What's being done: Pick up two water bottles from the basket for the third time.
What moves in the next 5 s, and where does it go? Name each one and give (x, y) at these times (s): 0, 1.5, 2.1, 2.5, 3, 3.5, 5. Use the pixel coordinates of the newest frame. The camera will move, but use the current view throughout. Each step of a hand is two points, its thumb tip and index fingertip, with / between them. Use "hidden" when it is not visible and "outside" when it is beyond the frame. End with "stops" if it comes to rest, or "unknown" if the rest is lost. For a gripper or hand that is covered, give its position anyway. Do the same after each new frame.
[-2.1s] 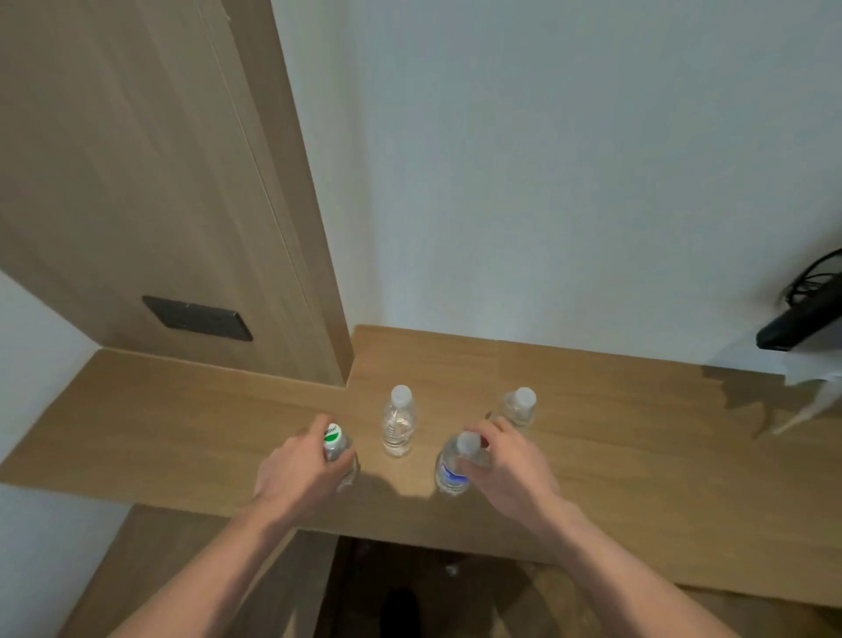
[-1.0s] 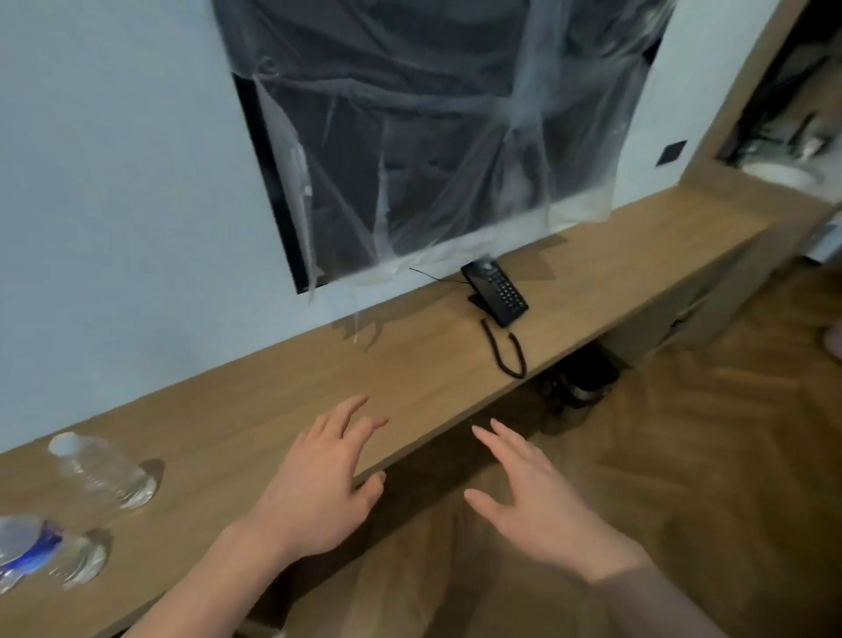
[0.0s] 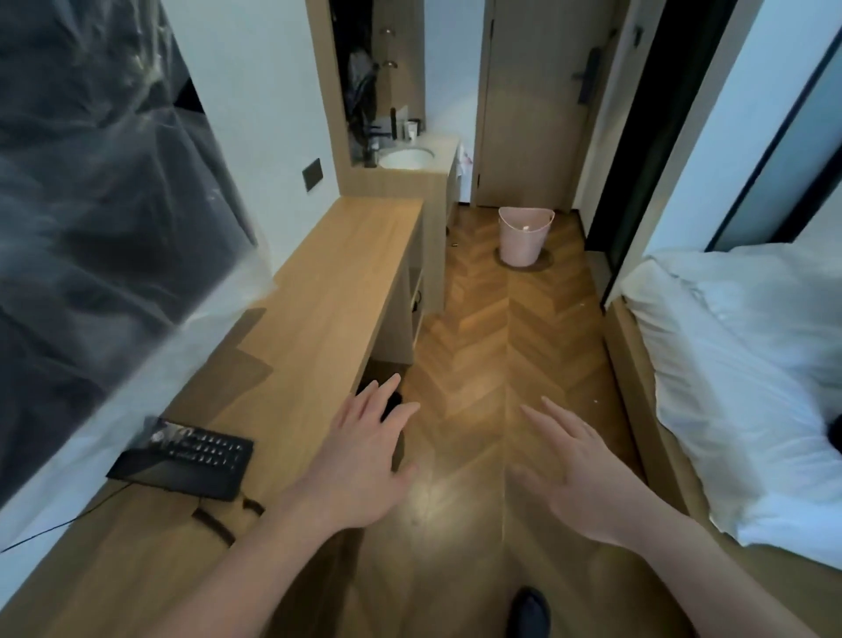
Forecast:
left hand: (426, 453)/(423, 390) (518, 189)/(517, 173) (529, 154)/(523, 141) (512, 146)/(508, 136) (519, 136)/(518, 128) (528, 134)/(523, 129) unknown
right hand: (513, 465)/(523, 399) (556, 200)/(563, 183) (560, 157)/(561, 146) (546, 145)/(549, 138) (549, 139)/(556, 132) (554, 135)/(558, 133) unknown

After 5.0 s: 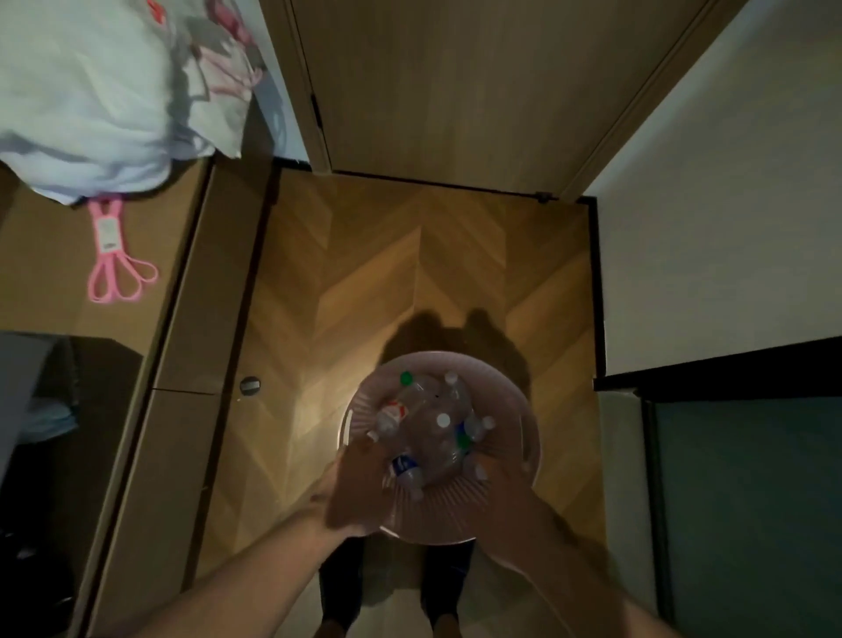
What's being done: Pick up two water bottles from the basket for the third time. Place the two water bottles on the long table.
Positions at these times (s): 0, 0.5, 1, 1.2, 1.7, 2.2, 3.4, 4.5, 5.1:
water bottle with green cap: (420, 391) (420, 391) (424, 391) (427, 397) (415, 414) (285, 518) hidden hidden hidden
water bottle with white cap and red label: (442, 429) (442, 429) (434, 424) (439, 426) (443, 438) (420, 493) hidden hidden hidden

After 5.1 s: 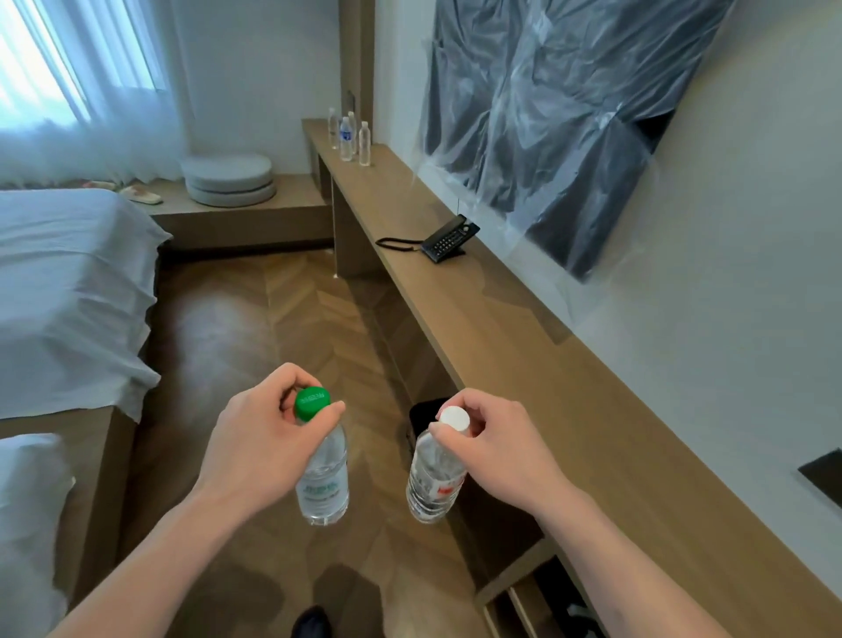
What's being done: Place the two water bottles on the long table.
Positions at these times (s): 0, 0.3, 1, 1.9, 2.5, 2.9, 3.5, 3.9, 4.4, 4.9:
water bottle with green cap: (321, 463) (299, 356) (301, 246) (255, 170) (278, 141) (282, 124) (307, 105) (336, 98) (362, 102) (368, 141)
water bottle with white cap and red label: (437, 471) (393, 385) (369, 265) (312, 181) (327, 162) (334, 143) (340, 126) (355, 133) (367, 145) (368, 153)
left hand: (343, 406)/(314, 406) (304, 304)/(284, 298) (302, 188)/(291, 184) (258, 121)/(247, 117) (278, 96)/(271, 94) (284, 83)/(278, 81) (306, 69)/(301, 66) (333, 59)/(331, 59) (361, 70)/(360, 70) (368, 113)/(370, 112)
right hand: (431, 421)/(443, 424) (382, 329)/(391, 334) (353, 210)/(362, 214) (298, 130)/(306, 135) (314, 116)/(320, 122) (321, 100)/(326, 105) (328, 88)/(331, 91) (347, 94)/(349, 97) (361, 109)/(363, 112) (364, 120)/(366, 123)

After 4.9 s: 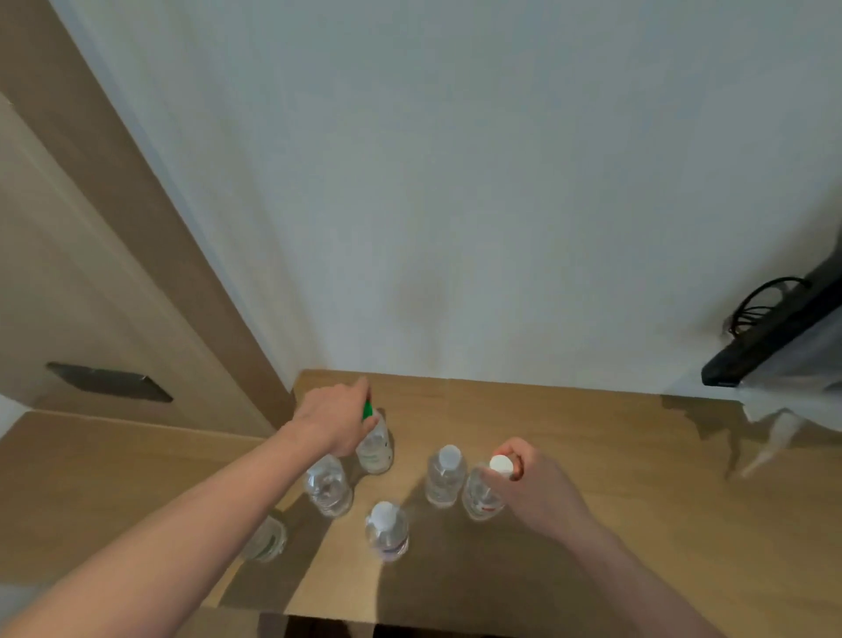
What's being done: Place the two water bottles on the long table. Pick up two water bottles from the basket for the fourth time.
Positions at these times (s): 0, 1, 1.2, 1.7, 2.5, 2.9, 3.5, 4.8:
water bottle with green cap: (374, 441) (359, 426) (359, 426) hidden hidden hidden hidden hidden
left hand: (378, 412)/(362, 399) (504, 491)/(505, 459) outside/(697, 598) outside unknown
right hand: (481, 467)/(498, 469) (595, 559)/(612, 508) outside/(819, 628) outside unknown

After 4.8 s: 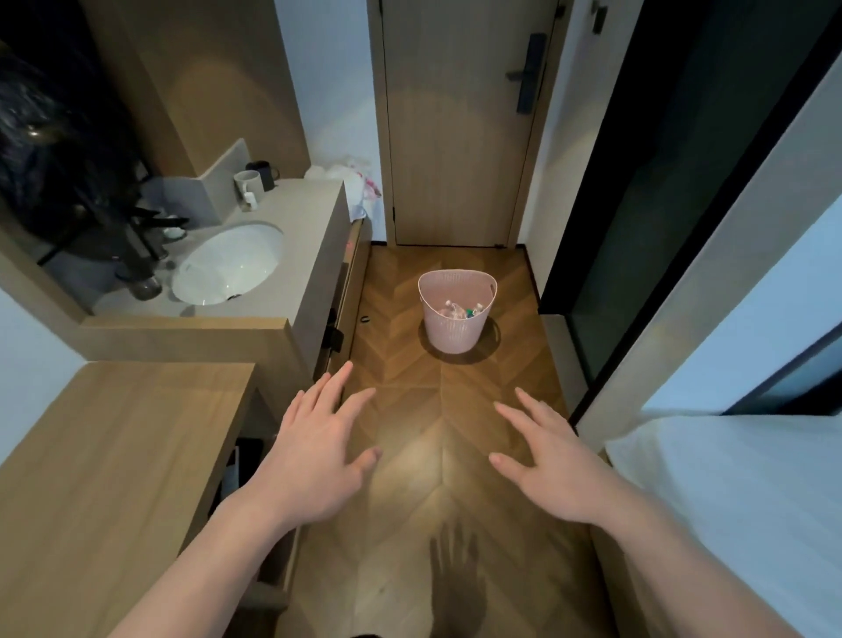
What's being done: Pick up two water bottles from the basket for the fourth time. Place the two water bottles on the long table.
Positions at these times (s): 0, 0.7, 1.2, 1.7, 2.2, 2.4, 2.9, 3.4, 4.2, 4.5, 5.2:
water bottle with white cap and red label: hidden hidden (432, 319) (432, 319) (432, 319) (432, 319) (432, 319) (432, 319) (441, 293) (445, 252) (422, 186)
water bottle with green cap: (467, 314) (467, 314) (467, 314) (467, 314) (467, 314) (467, 314) (467, 314) (467, 314) (461, 302) (463, 263) (447, 183)
left hand: (384, 441)/(378, 378) (431, 274)/(428, 248) (465, 229)/(459, 212) (457, 214)/(451, 203) (437, 230)/(437, 225) (438, 251)/(436, 251) (438, 292)/(436, 291) (436, 318)/(434, 316) (442, 297)/(442, 295) (448, 248)/(445, 255) (424, 185)/(417, 184)
right hand: (489, 452)/(494, 397) (501, 276)/(509, 255) (512, 232)/(515, 220) (492, 210)/(492, 200) (470, 223)/(472, 222) (470, 243)/(469, 248) (469, 287)/(469, 285) (469, 307)/(466, 302) (465, 303)/(465, 302) (466, 264)/(469, 266) (448, 186)/(451, 184)

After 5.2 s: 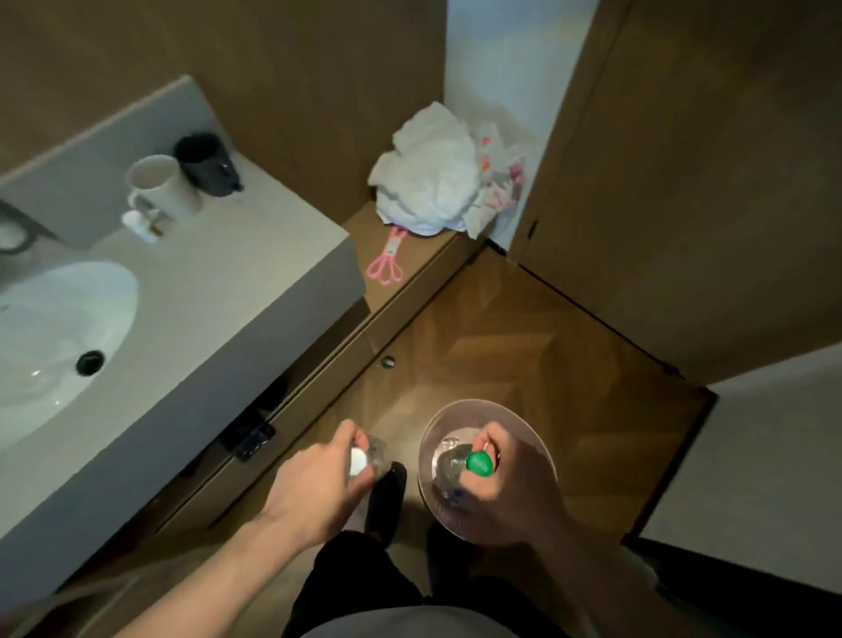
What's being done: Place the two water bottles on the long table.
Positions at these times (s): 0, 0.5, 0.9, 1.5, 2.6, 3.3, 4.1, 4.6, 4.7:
water bottle with white cap and red label: (371, 459) outside outside hidden hidden hidden hidden hidden hidden
water bottle with green cap: (462, 467) (323, 553) outside outside hidden hidden hidden hidden hidden
left hand: (379, 458)/(362, 447) outside outside unknown
right hand: (457, 474)/(480, 459) (298, 571)/(300, 541) outside outside unknown

